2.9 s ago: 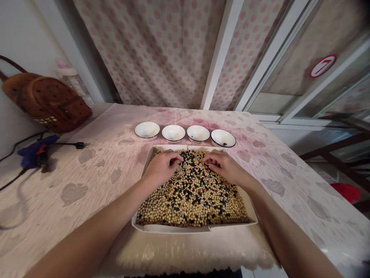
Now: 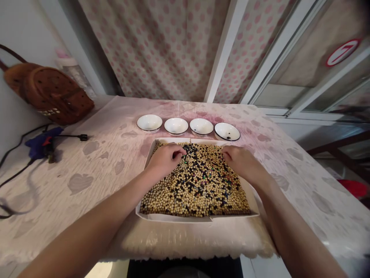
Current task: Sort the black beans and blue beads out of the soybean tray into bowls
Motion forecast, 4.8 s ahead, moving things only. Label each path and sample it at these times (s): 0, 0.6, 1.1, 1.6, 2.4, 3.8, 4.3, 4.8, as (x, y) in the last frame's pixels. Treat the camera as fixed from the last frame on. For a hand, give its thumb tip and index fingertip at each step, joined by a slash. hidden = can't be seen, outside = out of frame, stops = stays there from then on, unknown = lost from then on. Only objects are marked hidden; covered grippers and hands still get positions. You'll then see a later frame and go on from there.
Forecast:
black bean: hidden hidden hidden (215, 155) (232, 137) hidden hidden hidden
black bean: hidden hidden hidden hidden hidden (218, 158) (226, 141) (225, 134)
right hand: (226, 153)/(224, 158) (227, 159)/(221, 162) (219, 158)/(214, 160) (219, 155)/(216, 156) (236, 138)/(231, 136) (225, 160)/(221, 162) (230, 142)/(228, 143) (236, 136)/(234, 135)

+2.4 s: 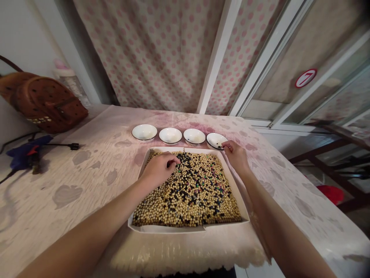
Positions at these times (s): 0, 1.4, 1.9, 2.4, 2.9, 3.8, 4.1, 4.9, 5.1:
black bean: hidden (210, 167) (217, 150) (216, 143) hidden hidden hidden hidden hidden
right hand: (226, 147)/(222, 145) (217, 168)/(213, 170) (220, 151)/(219, 151) (226, 146)/(224, 144) (205, 171)/(200, 169) (208, 169)/(205, 169) (207, 169)/(205, 170) (203, 168)/(203, 169) (204, 168)/(204, 169)

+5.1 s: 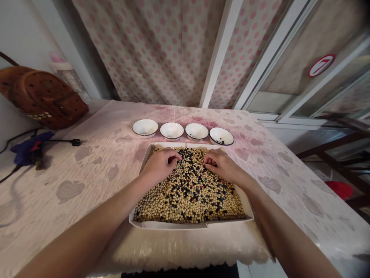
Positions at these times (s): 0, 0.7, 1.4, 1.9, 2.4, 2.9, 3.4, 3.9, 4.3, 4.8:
black bean: (205, 163) (229, 142) hidden hidden hidden hidden hidden hidden hidden hidden
black bean: hidden hidden hidden hidden hidden hidden hidden (210, 164) (217, 146) (227, 140)
left hand: (175, 159)/(183, 160) (176, 159)/(182, 160) (175, 158)/(182, 159) (192, 170)/(207, 164) (175, 156)/(184, 157) (175, 156)/(184, 159) stops
right hand: (207, 164)/(207, 165) (231, 140)/(229, 145) (212, 151)/(203, 148) (209, 156)/(197, 151) (209, 162)/(206, 164) (201, 171)/(195, 172) (215, 164)/(212, 164) (214, 165)/(211, 166) (221, 149)/(218, 148) (230, 141)/(227, 139)

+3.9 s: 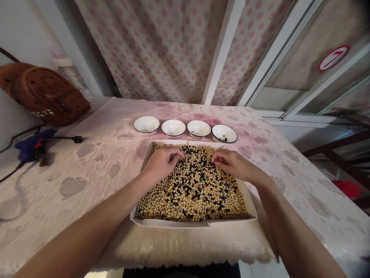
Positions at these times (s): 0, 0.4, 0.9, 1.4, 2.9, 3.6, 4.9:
black bean: (212, 162) (220, 144) (230, 138) hidden hidden hidden hidden
right hand: (216, 163)/(213, 164) (224, 147)/(221, 145) (233, 139)/(230, 137) (219, 155)/(214, 156) (236, 139)/(233, 137) (223, 161)/(221, 165) (235, 140)/(232, 138)

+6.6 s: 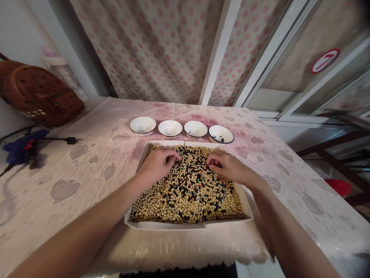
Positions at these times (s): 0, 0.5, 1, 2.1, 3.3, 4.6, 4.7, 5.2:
black bean: (208, 164) (225, 139) hidden hidden hidden hidden hidden hidden
black bean: hidden hidden hidden (205, 160) (227, 138) hidden hidden hidden
right hand: (211, 165)/(210, 168) (228, 141)/(227, 139) (202, 168)/(195, 165) (210, 160)/(205, 161) (229, 139)/(228, 136) (209, 164)/(207, 165) stops

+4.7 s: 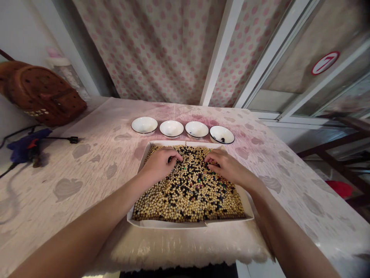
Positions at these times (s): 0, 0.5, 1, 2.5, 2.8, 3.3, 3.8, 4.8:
black bean: hidden hidden (206, 162) (227, 140) hidden hidden hidden hidden
black bean: hidden hidden hidden hidden hidden hidden (204, 159) (226, 139)
right hand: (210, 165)/(207, 165) (210, 164)/(208, 165) (209, 163)/(209, 166) (229, 141)/(229, 142) (233, 140)/(231, 139) (213, 161)/(206, 160) (208, 163)/(204, 161) (226, 142)/(228, 139)

